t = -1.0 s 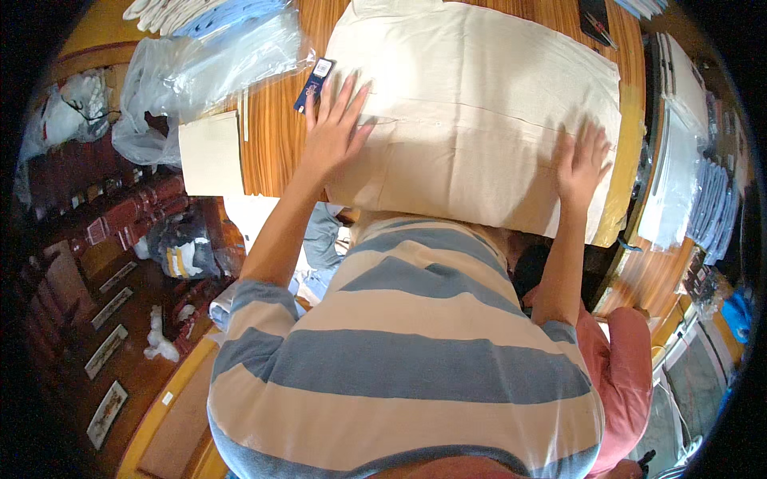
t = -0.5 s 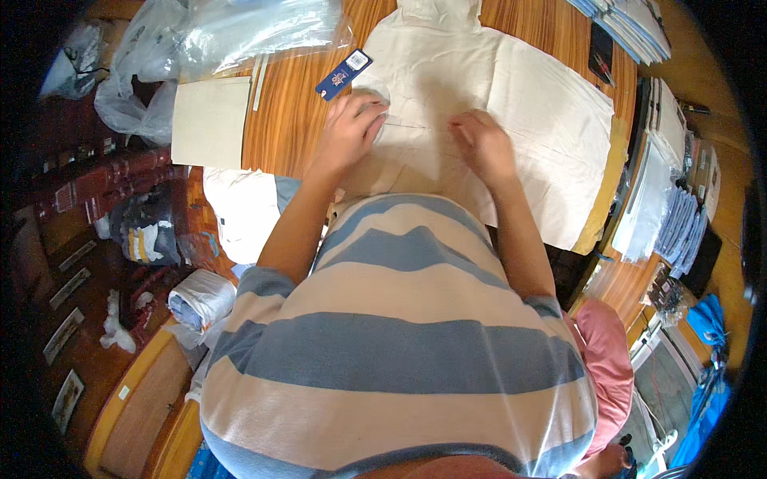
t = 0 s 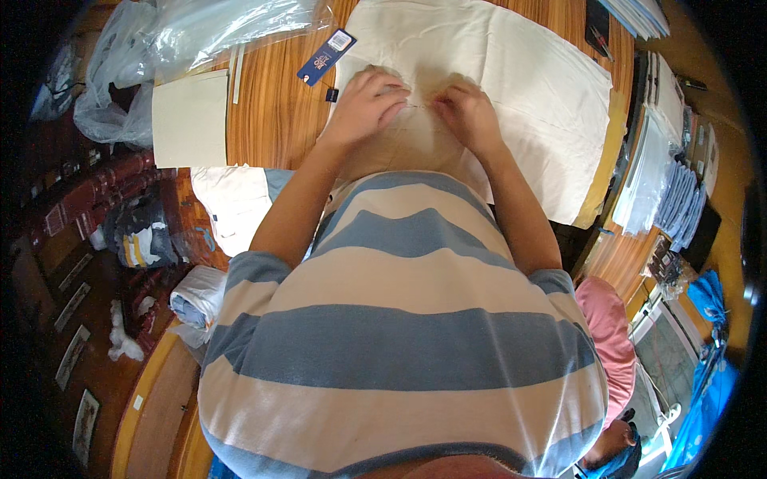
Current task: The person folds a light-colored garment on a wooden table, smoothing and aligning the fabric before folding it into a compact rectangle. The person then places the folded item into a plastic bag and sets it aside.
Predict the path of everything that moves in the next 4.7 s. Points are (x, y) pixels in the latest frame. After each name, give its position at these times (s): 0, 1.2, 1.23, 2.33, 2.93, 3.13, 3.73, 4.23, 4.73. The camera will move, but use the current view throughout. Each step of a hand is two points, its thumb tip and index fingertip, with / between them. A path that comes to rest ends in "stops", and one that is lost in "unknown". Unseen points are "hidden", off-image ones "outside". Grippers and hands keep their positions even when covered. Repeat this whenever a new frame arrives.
small red and black thread snips: (600, 42) (589, 43) (587, 44) (446, 111) (449, 112) (448, 111) (602, 38) stops
left hand: (400, 105)/(404, 94) (422, 99)/(421, 96) (421, 98)/(420, 95) (428, 86)/(426, 84) (426, 86)/(424, 85) (425, 84)/(425, 83) (285, 186)/(278, 181) (375, 98)/(373, 83) (374, 89)/(384, 78)
right hand: (437, 104)/(440, 99) (568, 39)/(568, 39) (559, 42)/(555, 41) (442, 115)/(451, 111) (443, 114)/(452, 113) (444, 113)/(452, 112) (595, 32)/(607, 41) (398, 126)/(400, 112) (379, 114)/(386, 96)

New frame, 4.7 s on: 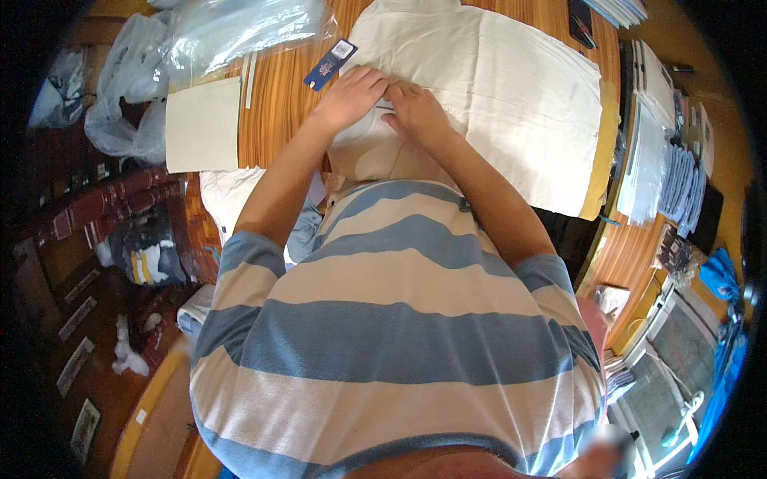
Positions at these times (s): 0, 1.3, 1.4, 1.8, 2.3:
left hand: (378, 94)/(387, 83) (374, 102)/(374, 95) (373, 103)/(373, 94) (372, 103)/(371, 88) (369, 101)/(367, 89)

